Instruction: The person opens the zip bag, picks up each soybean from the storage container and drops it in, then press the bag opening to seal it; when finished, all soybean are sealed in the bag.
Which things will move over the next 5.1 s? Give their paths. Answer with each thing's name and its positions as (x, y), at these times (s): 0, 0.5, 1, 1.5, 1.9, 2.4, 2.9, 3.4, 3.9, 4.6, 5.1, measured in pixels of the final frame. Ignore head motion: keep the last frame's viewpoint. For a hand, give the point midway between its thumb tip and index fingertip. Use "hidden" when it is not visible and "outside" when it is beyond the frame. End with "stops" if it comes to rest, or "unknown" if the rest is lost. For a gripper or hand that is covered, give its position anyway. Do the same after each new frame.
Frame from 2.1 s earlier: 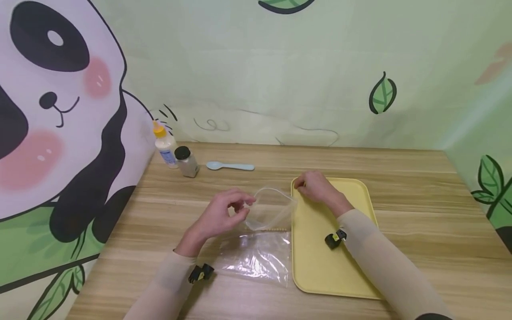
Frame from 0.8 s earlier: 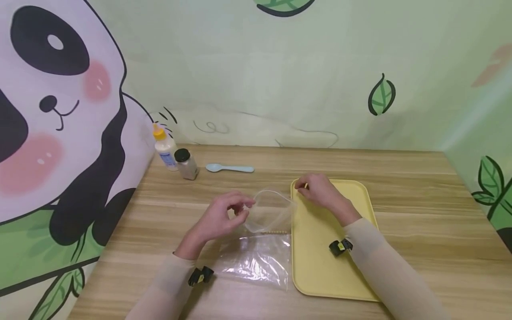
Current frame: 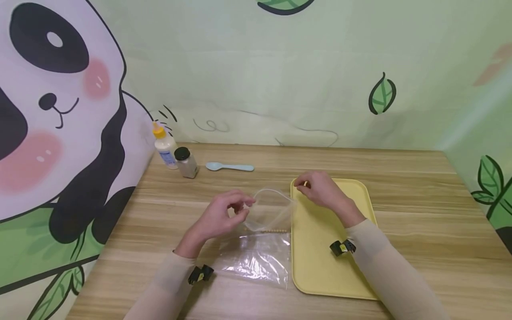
soybean: (295, 185) (294, 185) (288, 187) (283, 190) (275, 194) (268, 199) (262, 204) hidden hidden hidden hidden
right hand: (290, 184) (290, 185) (284, 188) (278, 190) (272, 194) (266, 199) (259, 203) (263, 201) (266, 197) (278, 189) (282, 189)

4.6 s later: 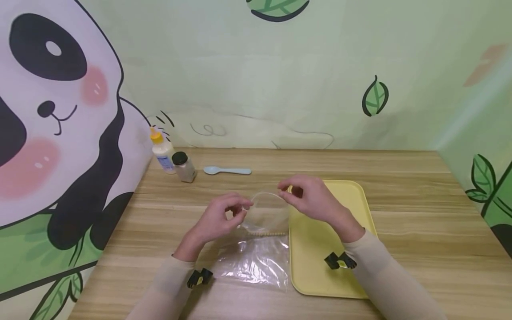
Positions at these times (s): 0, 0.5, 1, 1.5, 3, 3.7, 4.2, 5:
clear plastic zip bag: (257, 242) (257, 242) (256, 241) (257, 240) (257, 222) (254, 219) (255, 213) (256, 202)
left hand: (247, 206) (246, 206) (244, 204) (244, 204) (232, 195) (219, 185) (228, 184) (226, 180)
right hand: (275, 191) (279, 191) (280, 197) (284, 201) (288, 187) (286, 177) (292, 171) (294, 167)

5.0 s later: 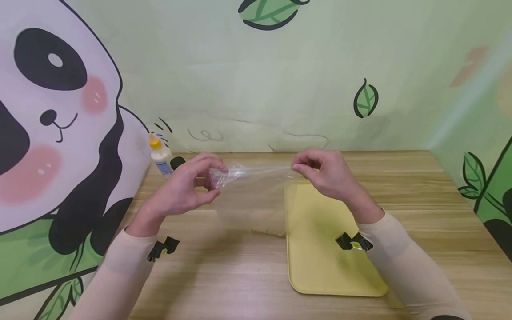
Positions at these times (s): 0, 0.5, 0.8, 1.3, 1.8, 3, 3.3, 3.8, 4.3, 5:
clear plastic zip bag: (252, 203) (252, 201) (251, 201) (251, 202) (251, 203) (258, 200) (258, 200) (256, 203) (252, 216) (240, 261)
left hand: (223, 182) (234, 170) (250, 171) (268, 172) (271, 172) (240, 170) (226, 169) (212, 173) (203, 185) (183, 233)
right hand: (288, 168) (286, 169) (285, 169) (280, 169) (279, 170) (290, 163) (292, 162) (297, 163) (296, 178) (290, 230)

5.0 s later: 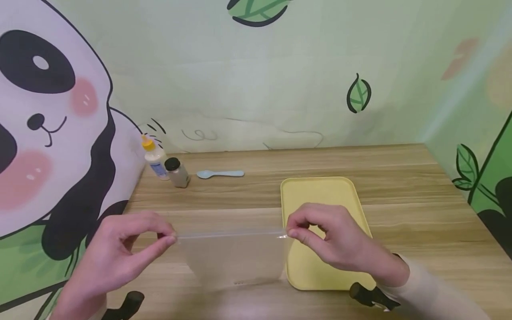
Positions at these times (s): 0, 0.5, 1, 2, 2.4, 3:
clear plastic zip bag: (235, 260) (238, 257) (244, 244) (250, 231) stops
left hand: (178, 234) (191, 220) (204, 198) (218, 187) (221, 188) (223, 191)
right hand: (285, 228) (276, 215) (271, 193) (271, 184) (270, 186) (273, 190)

